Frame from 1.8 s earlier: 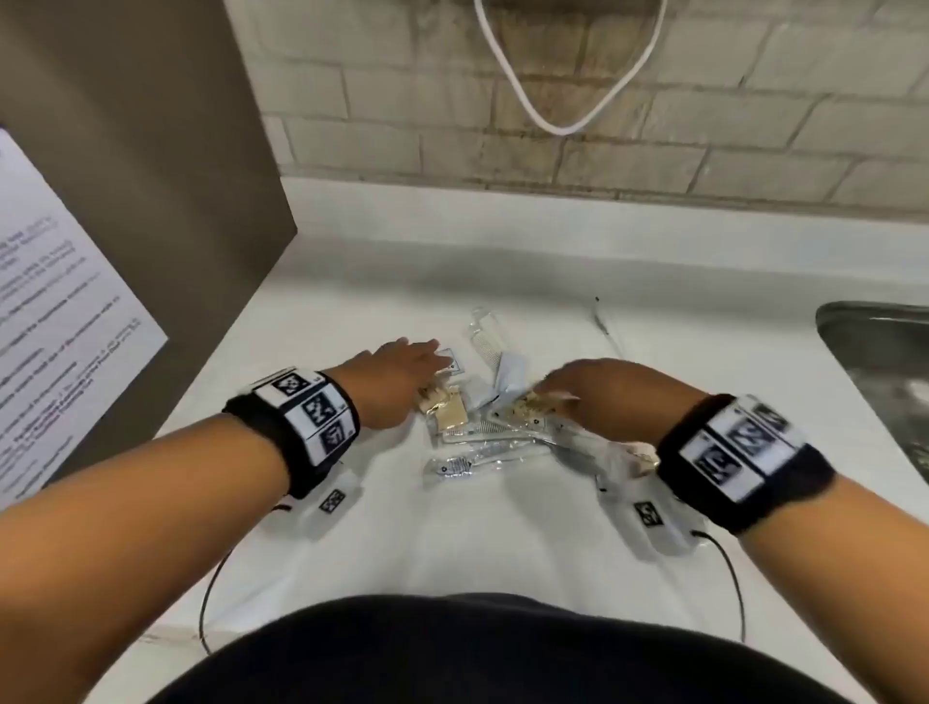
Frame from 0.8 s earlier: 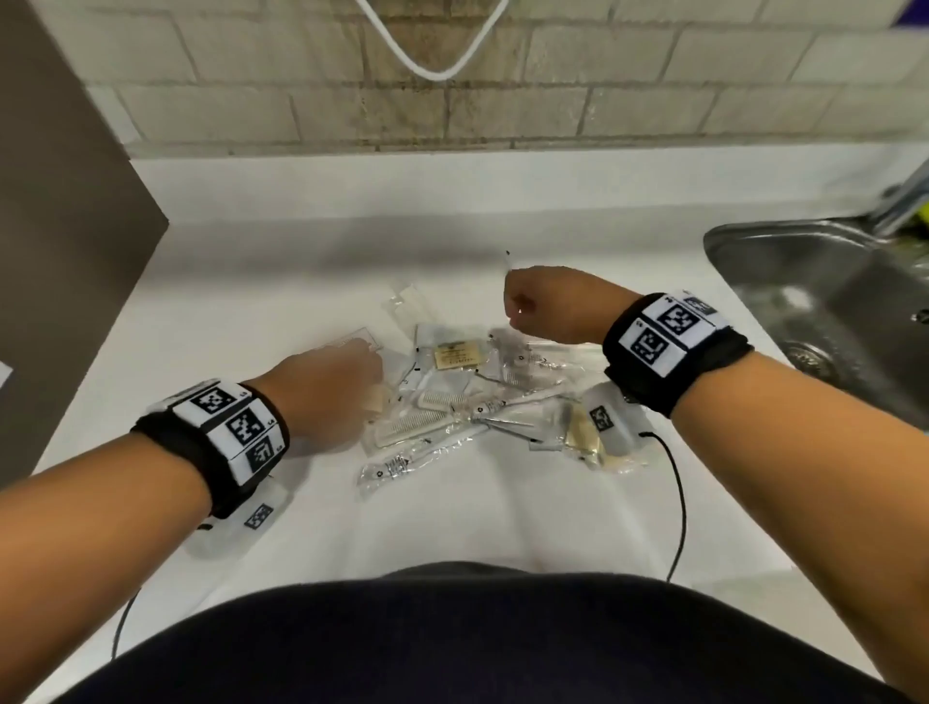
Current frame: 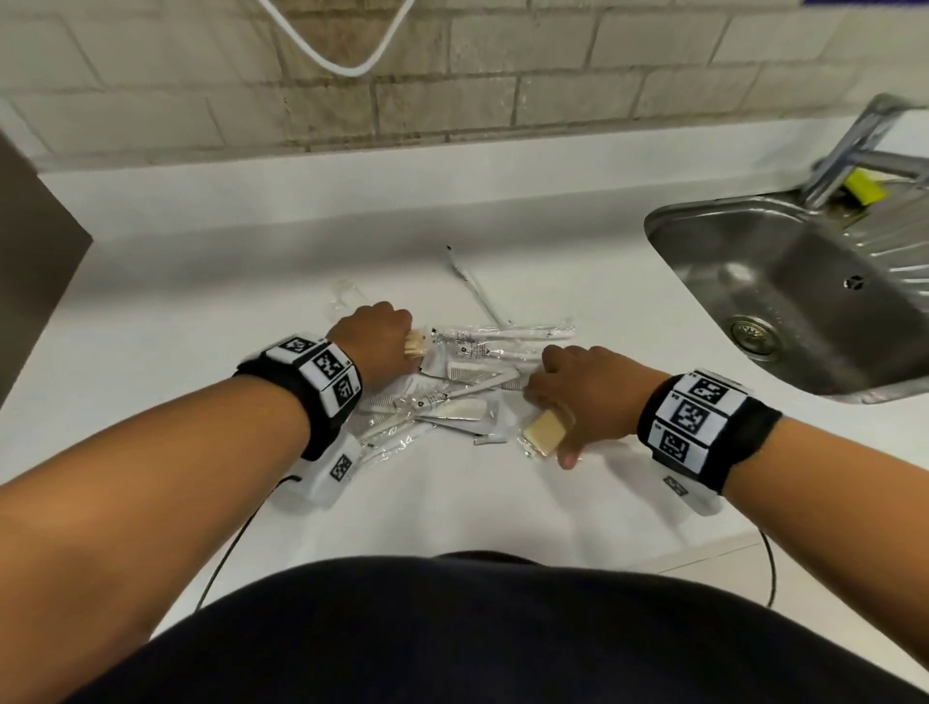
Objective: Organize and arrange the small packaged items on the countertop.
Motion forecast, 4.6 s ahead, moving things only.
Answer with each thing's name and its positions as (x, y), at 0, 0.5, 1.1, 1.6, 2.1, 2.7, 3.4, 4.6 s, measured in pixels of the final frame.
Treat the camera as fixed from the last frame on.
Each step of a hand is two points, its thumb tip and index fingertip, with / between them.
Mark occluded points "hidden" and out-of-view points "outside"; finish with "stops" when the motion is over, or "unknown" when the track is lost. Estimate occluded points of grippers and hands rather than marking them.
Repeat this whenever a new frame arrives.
wrapped beige soap bar: (414, 344) (415, 339) (316, 315) (96, 337) (62, 348) (19, 348) (10, 348) (62, 354)
wrapped beige soap bar: (544, 431) (558, 436) (368, 355) (112, 333) (79, 341) (8, 360) outside (96, 319)
wrapped beige soap bar: (389, 350) (370, 342) (332, 326) (59, 329) outside outside stops
left hand: (423, 356)/(401, 340) (415, 351)/(405, 318) (376, 348)/(375, 320) (178, 345)/(185, 322) (132, 350)/(132, 336) (92, 357)/(84, 338) (54, 315)/(106, 342) (124, 356)/(111, 340)
right hand: (563, 472)/(535, 406) (576, 464)/(544, 423) (377, 342)/(353, 285) (193, 338)/(213, 334) (168, 336)/(182, 338) (105, 344)/(103, 326) (190, 346)/(240, 364) (194, 323)/(208, 324)

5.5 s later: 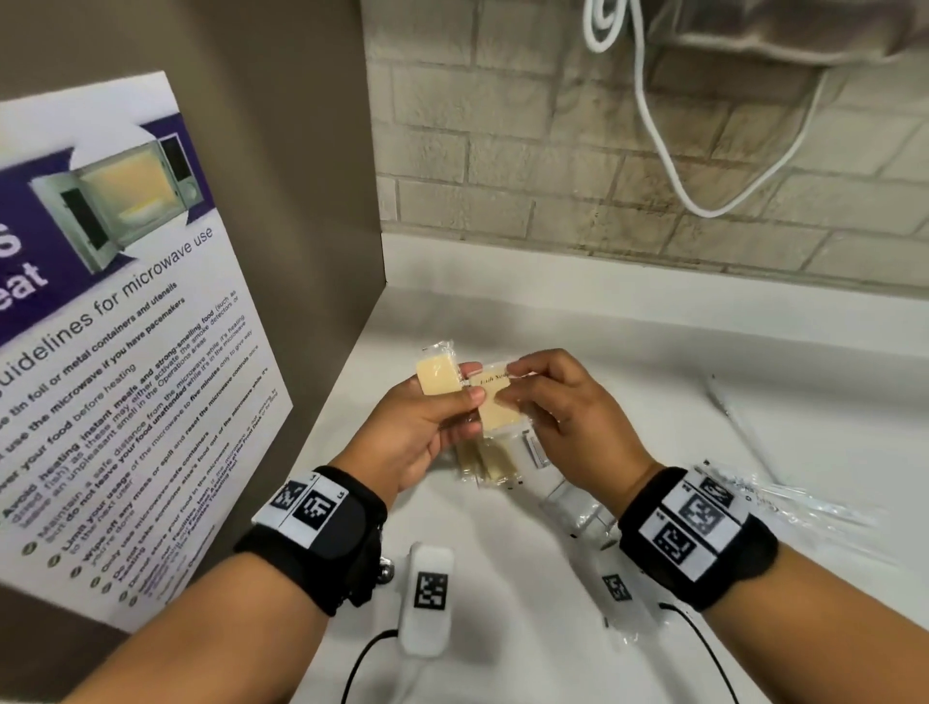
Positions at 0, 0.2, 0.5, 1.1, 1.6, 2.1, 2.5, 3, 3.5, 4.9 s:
wrapped beige soap bar: (437, 375) (443, 369) (456, 374) (450, 368) (447, 368) (422, 386) (453, 378) (455, 379) (423, 386) (489, 380)
wrapped beige soap bar: (496, 402) (505, 398) (521, 376) (534, 396) (514, 392) (514, 403) (499, 387) (503, 404) (506, 461) (506, 461)
left hand: (480, 395)/(481, 371) (488, 392)/(484, 366) (499, 395)/(496, 387) (485, 378)/(487, 379) (495, 388)/(485, 378) (443, 394)/(454, 388) (491, 412)/(478, 389) (496, 413)/(484, 394) (455, 410)/(459, 400) (494, 398)/(480, 381)
right hand: (529, 399)/(501, 392) (530, 387)/(521, 381) (520, 399)/(521, 396) (542, 381)/(551, 375) (524, 397)/(531, 390) (517, 411)/(517, 356) (512, 396)/(532, 385) (510, 410)/(518, 400) (504, 428)/(511, 418) (505, 391)/(508, 394)

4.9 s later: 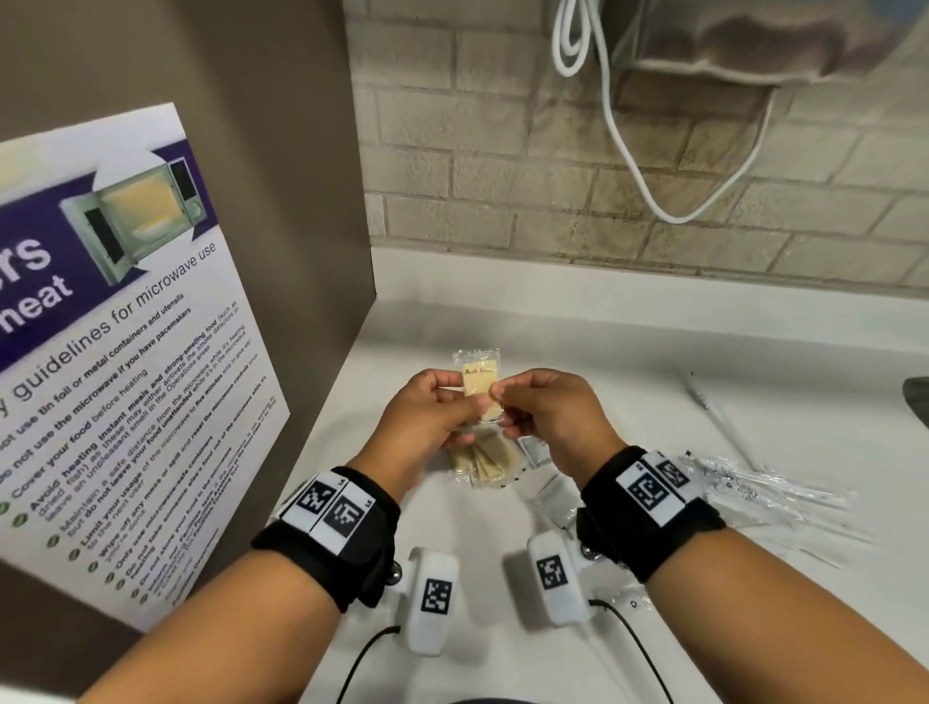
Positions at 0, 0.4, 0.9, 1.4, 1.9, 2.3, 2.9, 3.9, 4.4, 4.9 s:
wrapped beige soap bar: (479, 380) (491, 376) (515, 363) (503, 365) (490, 379) (506, 392) (482, 455) (446, 348) (434, 311) hidden
wrapped beige soap bar: (492, 457) (492, 457) (492, 457) (492, 457) (492, 457) (492, 457) (486, 452) hidden hidden (438, 300)
wrapped beige soap bar: (482, 464) (482, 464) (482, 464) (482, 464) (482, 464) (482, 464) (474, 454) (436, 342) (424, 306) hidden
wrapped beige soap bar: (462, 459) (462, 459) (462, 459) (462, 459) (462, 459) (462, 459) (468, 452) (427, 340) (414, 302) (413, 305)
left hand: (484, 397)/(470, 382) (470, 378)/(475, 373) (475, 371)/(478, 382) (476, 367)/(476, 384) (464, 350)/(462, 359) (450, 380)/(451, 392) (465, 465)/(453, 446) (406, 306)/(404, 313) (396, 315)/(400, 319) (393, 314)/(400, 311)
right hand: (494, 390)/(497, 394) (502, 382)/(498, 383) (503, 373)/(495, 368) (490, 381)/(482, 371) (478, 395)/(465, 379) (503, 401)/(513, 411) (491, 485)/(479, 444) (424, 332)/(424, 311) (433, 316)/(431, 292) (436, 328)/(439, 304)

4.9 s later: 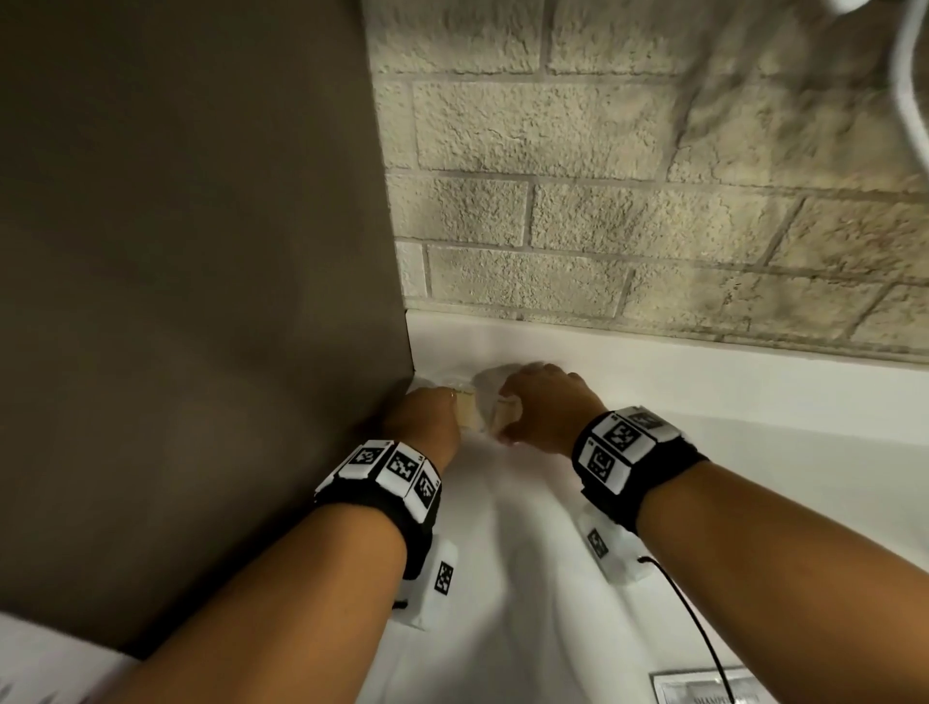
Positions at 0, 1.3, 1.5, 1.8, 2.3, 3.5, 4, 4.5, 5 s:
wrapped beige soap bar: (505, 414) hidden hidden hidden (567, 454) stops
left hand: (436, 410)/(446, 399) (455, 415)/(464, 416) (462, 417)/(461, 424) (452, 414)/(465, 411) (459, 420)/(474, 412) (460, 415)/(475, 398) (463, 422)/(474, 406) (460, 412)/(474, 401) (462, 411)/(470, 394)
right hand: (498, 438)/(502, 393) (491, 465)/(521, 386) (501, 471)/(508, 387) (477, 449)/(484, 378) (544, 384)/(533, 383) (517, 461)/(516, 395) (499, 404)/(497, 392) (494, 441)/(485, 393) (571, 405)/(604, 405)

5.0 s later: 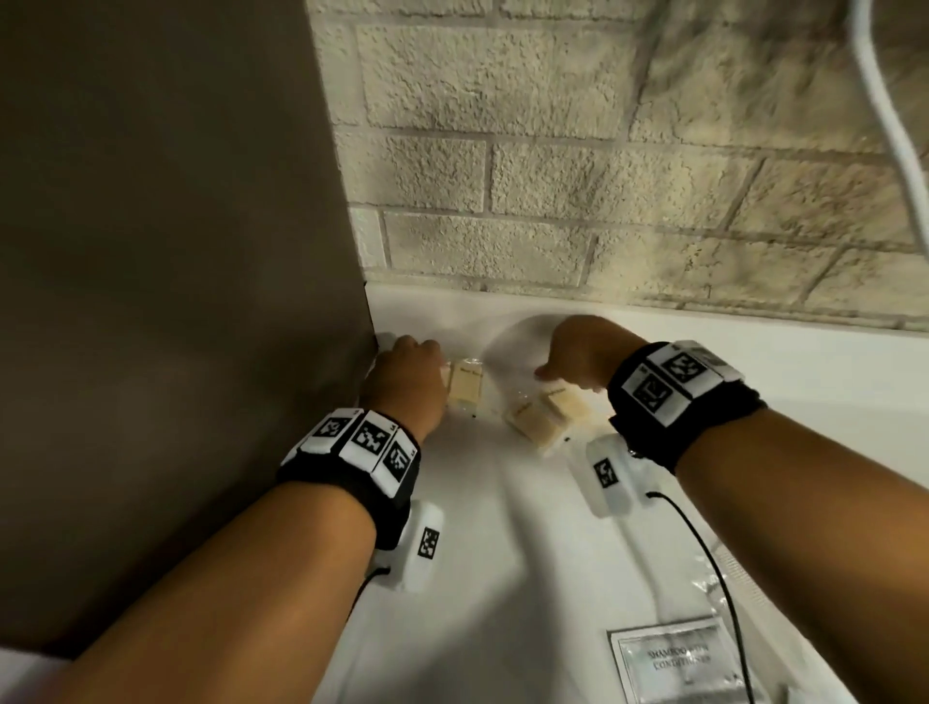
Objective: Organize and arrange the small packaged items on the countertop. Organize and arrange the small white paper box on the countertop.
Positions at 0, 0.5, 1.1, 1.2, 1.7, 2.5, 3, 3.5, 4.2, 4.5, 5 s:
wrapped beige soap bar: (566, 405) hidden hidden hidden hidden (522, 384) (502, 389) (498, 388) (499, 386) (507, 390) (507, 390)
left hand: (426, 386)/(434, 368) (440, 383)/(461, 376) (446, 391)/(466, 389) (445, 391)/(464, 390) (441, 391)/(461, 385) (468, 384)/(479, 382) (405, 382)/(409, 370) (408, 390)/(417, 378) (423, 413)/(416, 370) (396, 389)/(408, 374) (535, 670)/(518, 599)
right hand: (535, 376)/(567, 375) (533, 449)/(550, 416) (501, 372)/(507, 389) (502, 366)/(512, 371) (466, 402)/(477, 376) (536, 389)/(541, 400) (496, 415)/(501, 380) (490, 416)/(487, 373) (495, 419)/(494, 373) (550, 398)/(543, 378) outside

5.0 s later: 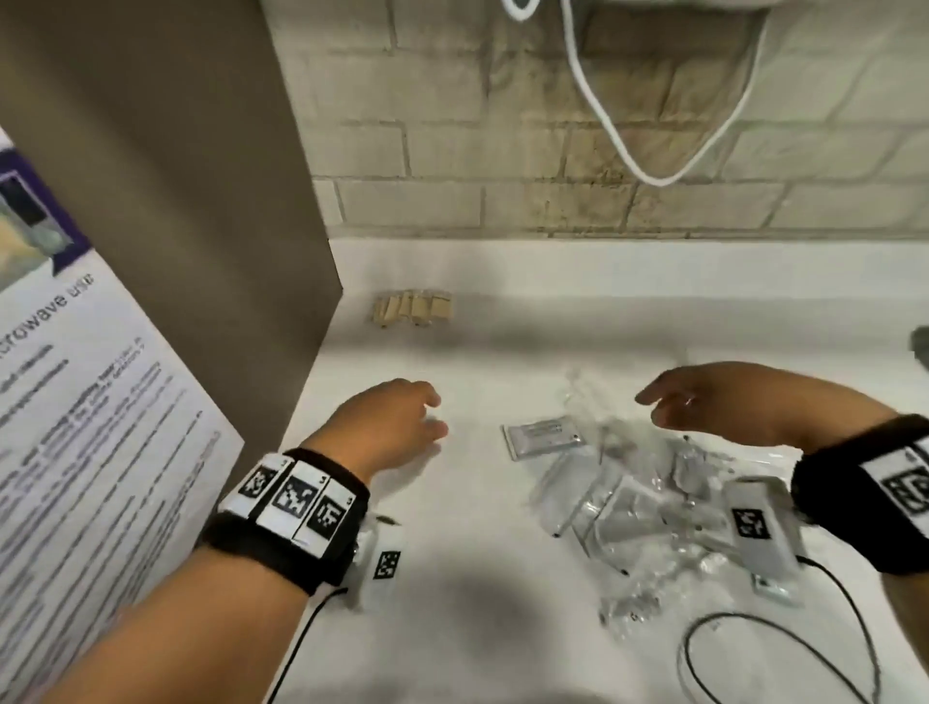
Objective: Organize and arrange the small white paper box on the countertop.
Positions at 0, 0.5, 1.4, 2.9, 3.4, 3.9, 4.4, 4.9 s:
white shampoo sachet: (541, 437) (541, 437) (541, 435) (695, 460) (687, 442) (679, 424) (550, 420) (546, 451)
small white paper box: hidden hidden hidden (775, 533) (775, 533) (804, 498) (750, 490) (693, 482)
clear-wrapped toothbrushes: hidden (750, 503) (729, 493) (847, 469) (878, 456) outside stops
left hand: (446, 419)/(439, 397) (597, 475)/(558, 454) (560, 440)/(525, 407) (723, 488)/(708, 488) (765, 555)/(747, 493) (706, 452)/(686, 459) (557, 421)/(552, 401) (550, 446)/(551, 436)
right hand: (648, 417)/(632, 406) (774, 497)/(763, 502) (726, 497)/(675, 442) (818, 524)/(807, 494) (873, 492)/(849, 471) (803, 506)/(783, 476) (660, 512)/(616, 493) (683, 529)/(672, 492)

